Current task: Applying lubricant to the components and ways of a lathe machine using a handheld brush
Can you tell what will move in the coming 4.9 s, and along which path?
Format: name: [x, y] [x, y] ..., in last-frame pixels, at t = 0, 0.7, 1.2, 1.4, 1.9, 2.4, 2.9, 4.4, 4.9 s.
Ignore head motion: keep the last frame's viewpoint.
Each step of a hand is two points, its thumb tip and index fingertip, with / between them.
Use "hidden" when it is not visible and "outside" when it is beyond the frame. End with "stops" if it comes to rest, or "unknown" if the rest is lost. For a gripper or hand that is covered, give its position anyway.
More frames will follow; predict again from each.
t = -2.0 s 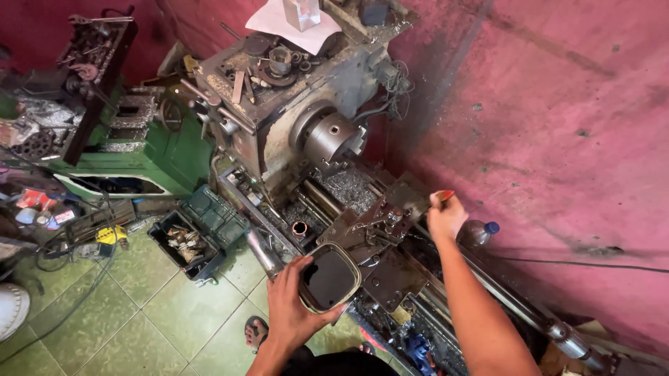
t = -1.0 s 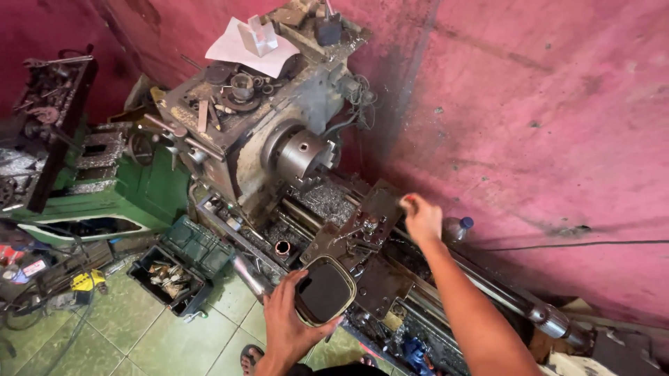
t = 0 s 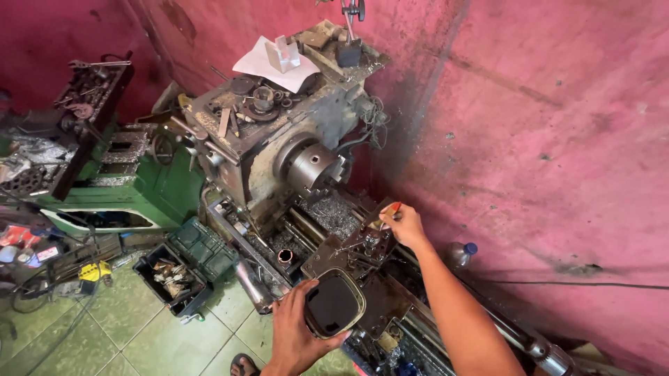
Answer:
square oil container: [333, 304] [328, 301] [342, 308] [348, 311] [360, 312] [359, 318] [355, 316] [345, 305] [345, 302]
brush with red-tipped handle: [390, 214] [410, 218] [411, 292] [376, 306] [396, 312] [420, 303] [406, 228] [401, 225] [383, 215]
left hand: [349, 335]/[315, 282] [340, 334]/[310, 278] [352, 345]/[329, 285] [358, 347]/[336, 287] [368, 351]/[347, 287] [372, 353]/[346, 295] [368, 351]/[340, 294] [353, 335]/[331, 282] [349, 333]/[334, 277]
right hand: [380, 216]/[382, 213] [413, 214]/[410, 213] [421, 292]/[422, 287] [376, 312]/[379, 304] [396, 314]/[397, 307] [435, 299]/[434, 299] [406, 224]/[407, 226] [394, 225]/[397, 225] [376, 215]/[379, 213]

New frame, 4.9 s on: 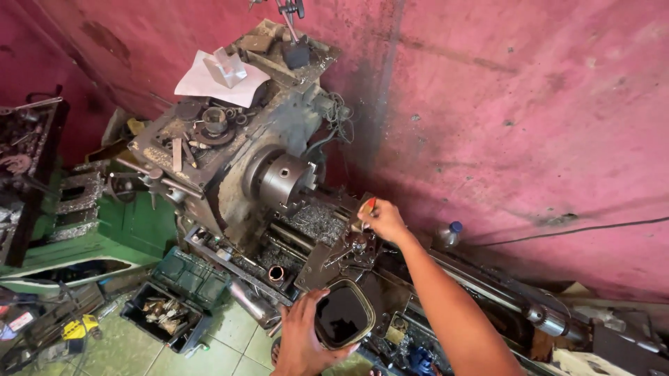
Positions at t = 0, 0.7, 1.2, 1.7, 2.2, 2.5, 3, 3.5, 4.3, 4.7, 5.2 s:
square oil container: [344, 314] [335, 313] [335, 315] [339, 313] [334, 315] [334, 315] [332, 314] [333, 313] [330, 308] [340, 308] [342, 307]
brush with red-tipped handle: [365, 213] [373, 208] [360, 216] [359, 218] [367, 213] [372, 195] [377, 192] [386, 191] [384, 217] [390, 208] [396, 221]
left hand: [355, 345]/[328, 291] [346, 339]/[321, 293] [347, 341]/[320, 293] [349, 343]/[323, 292] [349, 343]/[319, 292] [347, 343]/[319, 294] [343, 342]/[315, 292] [345, 338]/[317, 293] [343, 336]/[315, 287] [352, 339]/[325, 287] [354, 339]/[329, 286]
right hand: [358, 215]/[360, 212] [374, 205]/[376, 205] [351, 221]/[354, 218] [348, 224]/[351, 220] [363, 211]/[364, 208] [370, 193]/[369, 191] [377, 190]/[376, 188] [387, 188]/[385, 188] [380, 215]/[382, 210] [392, 204]/[396, 201] [394, 218]/[396, 218]

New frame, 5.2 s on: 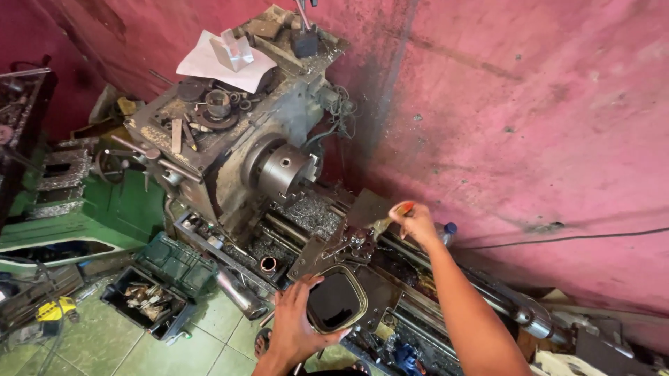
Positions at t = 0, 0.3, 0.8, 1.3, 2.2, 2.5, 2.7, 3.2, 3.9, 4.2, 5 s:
square oil container: [336, 300] [341, 301] [351, 302] [379, 321] [386, 344] [376, 345] [378, 343] [372, 335] [373, 324] [373, 319] [362, 300]
brush with red-tipped handle: [392, 217] [417, 210] [409, 263] [406, 275] [413, 236] [437, 235] [414, 232] [424, 235] [422, 247] [427, 248] [427, 257]
left hand: [347, 332]/[323, 278] [353, 333]/[324, 278] [361, 334]/[338, 282] [390, 352]/[366, 298] [399, 373]/[369, 320] outside/[360, 320] [391, 374]/[362, 317] [385, 369]/[355, 312] [386, 359]/[359, 305] [386, 353]/[357, 299] [371, 334]/[351, 279]
right hand: [390, 215]/[392, 215] [421, 207]/[422, 206] [404, 254]/[406, 253] [404, 274]/[403, 271] [415, 232]/[413, 232] [438, 230]/[437, 229] [417, 226]/[418, 228] [430, 228]/[433, 230] [420, 242]/[420, 241] [427, 251]/[424, 243] [431, 262]/[430, 254]

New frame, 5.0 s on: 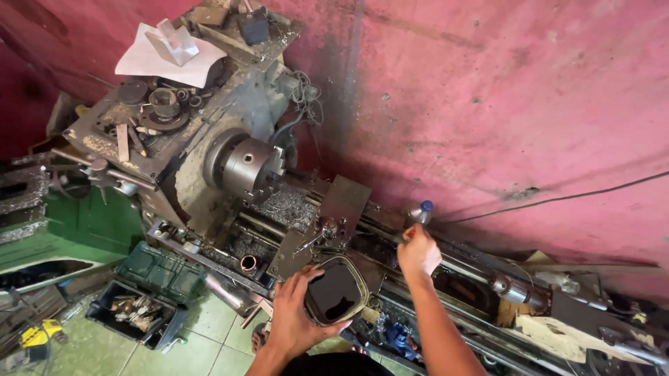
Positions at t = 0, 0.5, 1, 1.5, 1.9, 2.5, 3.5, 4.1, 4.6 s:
square oil container: [336, 290] [341, 291] [345, 290] [349, 289] [351, 291] [351, 297] [332, 303] [315, 302] [317, 305]
brush with red-tipped handle: [403, 238] [408, 235] [435, 251] [450, 250] [432, 249] [429, 240] [407, 225] [403, 223] [391, 215]
left hand: [347, 322]/[323, 271] [351, 325]/[329, 271] [355, 322]/[335, 268] [355, 322]/[338, 266] [357, 324]/[340, 268] [357, 330]/[340, 272] [342, 337]/[322, 281] [326, 335]/[304, 281] [329, 339]/[305, 283]
right hand: [408, 243]/[406, 235] [414, 245]/[402, 232] [441, 248]/[440, 248] [455, 248]/[457, 245] [441, 245]/[443, 247] [433, 236]/[437, 240] [413, 221]/[416, 221] [409, 226]/[411, 218] [396, 214]/[393, 210]

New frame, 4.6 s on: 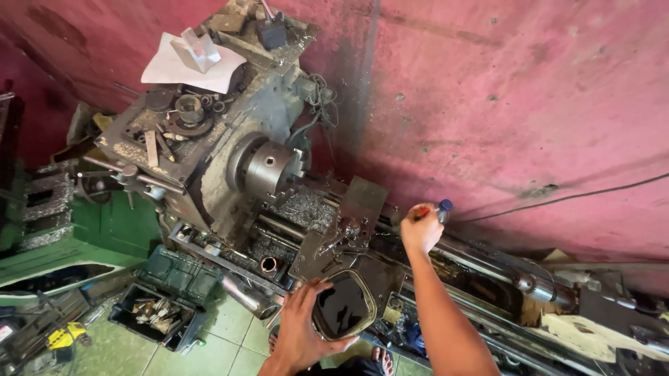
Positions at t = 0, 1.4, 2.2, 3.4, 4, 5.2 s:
square oil container: [344, 305] [330, 302] [319, 296] [320, 311] [325, 303] [318, 305]
brush with red-tipped handle: [412, 215] [408, 205] [426, 208] [373, 289] [375, 286] [391, 268]
left hand: [357, 338]/[331, 283] [342, 336]/[317, 282] [333, 328]/[301, 279] [339, 339]/[303, 299] [341, 330]/[307, 287] [332, 334]/[301, 288]
right hand: [417, 214]/[414, 210] [417, 203]/[409, 200] [433, 206]/[432, 203] [374, 292]/[371, 287] [375, 288]/[374, 285] [386, 265]/[386, 265]

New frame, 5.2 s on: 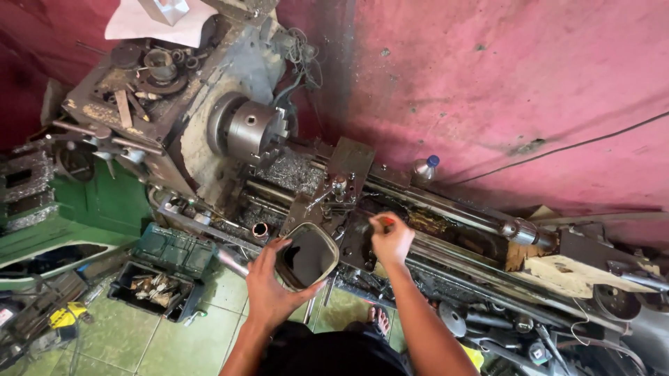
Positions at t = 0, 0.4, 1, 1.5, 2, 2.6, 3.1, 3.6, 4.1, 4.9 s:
square oil container: [306, 257] [273, 284] [257, 313] [284, 255] [296, 242] stops
brush with red-tipped handle: [378, 222] [380, 239] [367, 236] [373, 236] [388, 227] [375, 231] [361, 246] [366, 234] [366, 231] [359, 253]
left hand: [322, 283]/[288, 243] [289, 310]/[254, 270] [277, 336]/[236, 301] [303, 277]/[266, 244] [319, 266]/[276, 230] [321, 268]/[274, 227] [323, 267]/[273, 227] [322, 265]/[272, 227] [323, 267]/[273, 227] [322, 260]/[271, 227]
right hand: [374, 220]/[373, 220] [370, 235]/[374, 236] [373, 236]/[376, 231] [374, 232]/[371, 235] [386, 224]/[391, 224] [382, 228]/[383, 230] [356, 248]/[354, 247] [378, 248]/[365, 243] [381, 248]/[365, 245] [376, 258]/[358, 258]

